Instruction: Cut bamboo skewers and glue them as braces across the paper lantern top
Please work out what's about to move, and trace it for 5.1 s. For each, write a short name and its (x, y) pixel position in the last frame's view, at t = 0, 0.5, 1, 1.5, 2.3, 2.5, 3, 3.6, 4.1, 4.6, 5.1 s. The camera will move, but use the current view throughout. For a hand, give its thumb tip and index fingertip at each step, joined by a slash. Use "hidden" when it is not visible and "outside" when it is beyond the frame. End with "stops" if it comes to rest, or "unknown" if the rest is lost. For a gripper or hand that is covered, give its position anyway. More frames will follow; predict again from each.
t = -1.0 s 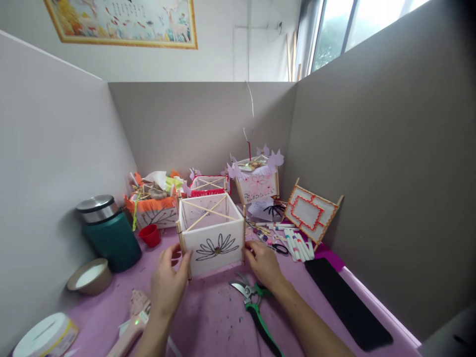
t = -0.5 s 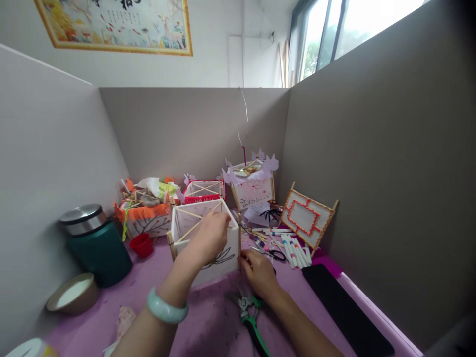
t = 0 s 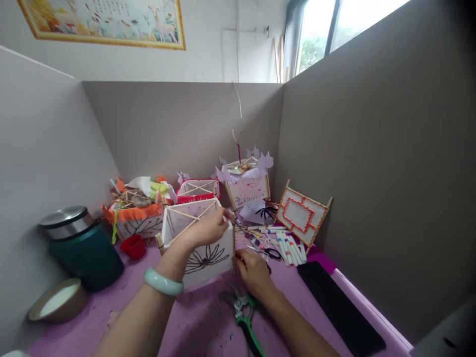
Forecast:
left hand: (225, 222)/(229, 219) (226, 222)/(230, 221) (214, 232)/(217, 236) (216, 235)/(218, 231) (233, 223)/(232, 225) (233, 224)/(232, 225) (196, 229)/(198, 222) (171, 204)/(172, 204) (170, 204)/(171, 204) (171, 204)/(172, 205) (165, 213)/(166, 211)
right hand: (236, 258)/(234, 258) (236, 258)/(234, 259) (250, 219)/(245, 220) (217, 225)/(221, 224) (227, 222)/(222, 232) (227, 222)/(222, 231) (210, 211)/(219, 217) (230, 247)/(229, 235) (234, 245)/(230, 238) (231, 249)/(230, 248) (233, 250)/(232, 250)

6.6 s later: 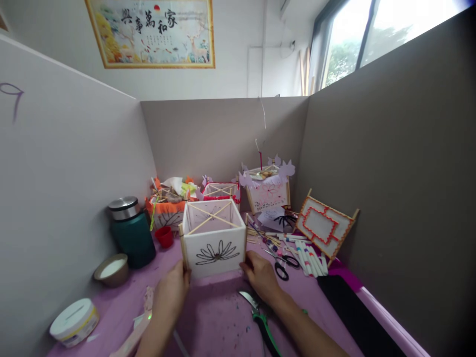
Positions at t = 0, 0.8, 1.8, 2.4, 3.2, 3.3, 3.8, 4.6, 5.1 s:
white paper lantern with black flower drawing: (213, 239) (210, 237) (210, 237) (211, 235) (211, 237) (211, 237) (211, 237) (211, 237) (200, 242)
green-handled pruning shears: (260, 312) (260, 312) (260, 312) (260, 312) (260, 312) (260, 310) (248, 311) (281, 274) (279, 269)
left hand: (187, 270)/(189, 272) (184, 263)/(185, 263) (213, 217)/(209, 213) (214, 217)/(210, 213) (216, 261)/(208, 277) (218, 293)/(211, 314) (246, 348)/(246, 330) (185, 231)/(166, 222) (167, 221)/(171, 222)
right hand: (245, 263)/(244, 263) (239, 263)/(238, 267) (238, 264)/(237, 265) (241, 262)/(240, 264) (261, 261)/(259, 267) (266, 281)/(266, 286) (270, 316)/(263, 310) (284, 269)/(267, 266) (286, 265)/(267, 264)

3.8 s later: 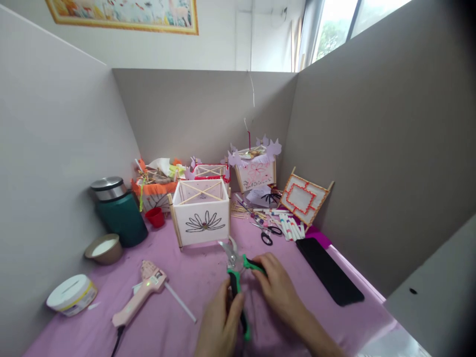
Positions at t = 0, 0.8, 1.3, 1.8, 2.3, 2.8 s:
white paper lantern with black flower drawing: (202, 212) (202, 212) (191, 216) (185, 213) stops
green-handled pruning shears: (237, 269) (265, 236) (264, 233) (265, 236) (230, 255) (146, 265)
left hand: (236, 292)/(236, 282) (176, 205)/(156, 198) (157, 197)/(161, 199) (156, 195)/(145, 194) (238, 326)/(210, 246) (154, 301)/(129, 259)
right hand: (256, 269)/(250, 265) (268, 231)/(254, 231) (270, 229)/(254, 230) (267, 231)/(254, 231) (224, 258)/(218, 243) (187, 280)/(184, 270)

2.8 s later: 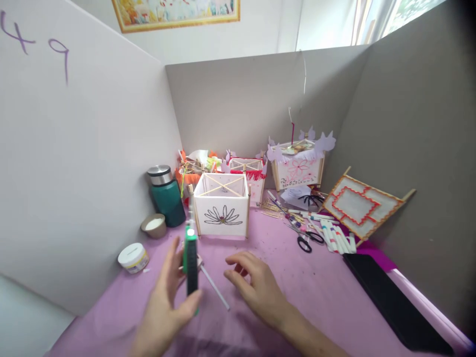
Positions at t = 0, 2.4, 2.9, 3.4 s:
green-handled pruning shears: (191, 248) hidden hidden (241, 275)
right hand: (227, 270)/(224, 260) (282, 198)/(286, 198) (286, 198)/(286, 200) (309, 198)/(304, 197)

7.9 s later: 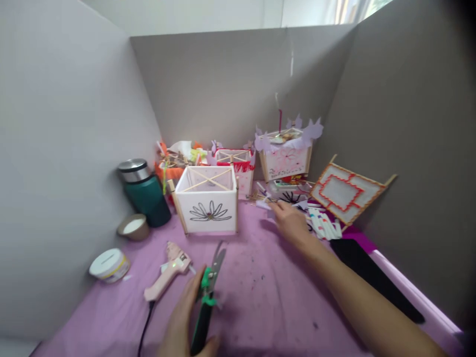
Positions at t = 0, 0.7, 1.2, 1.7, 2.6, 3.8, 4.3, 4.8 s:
green-handled pruning shears: (208, 288) (225, 278) (277, 205) (279, 198) (281, 189) stops
lavender paper piece: (264, 206) (287, 276) (313, 260) (315, 254) (293, 270) hidden hidden (268, 262)
black-handled scissors: (296, 224) (296, 224) (296, 224) (296, 224) (296, 224) (297, 215) (293, 196) (296, 193)
left hand: (214, 323)/(204, 272) (234, 326)/(231, 266) (291, 207)/(284, 206) unknown
right hand: (275, 217)/(267, 210) (290, 258)/(288, 251) (329, 252)/(323, 249) (328, 254)/(323, 251) (306, 280)/(298, 283) (304, 222)/(302, 225) (293, 198)/(295, 204) (281, 304)/(269, 271)

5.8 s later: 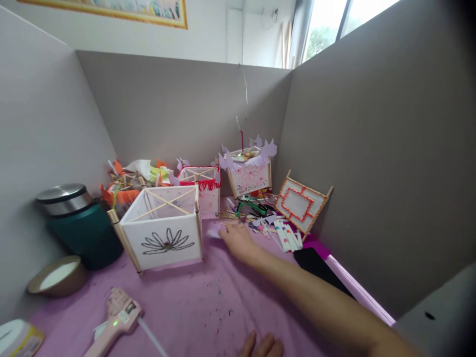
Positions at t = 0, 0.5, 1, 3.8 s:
lavender paper piece: (216, 232) (224, 222) (235, 231) (256, 225)
right hand: (230, 236)/(226, 234) (226, 231)/(224, 230) (246, 237)/(243, 234) (267, 239)/(263, 236)

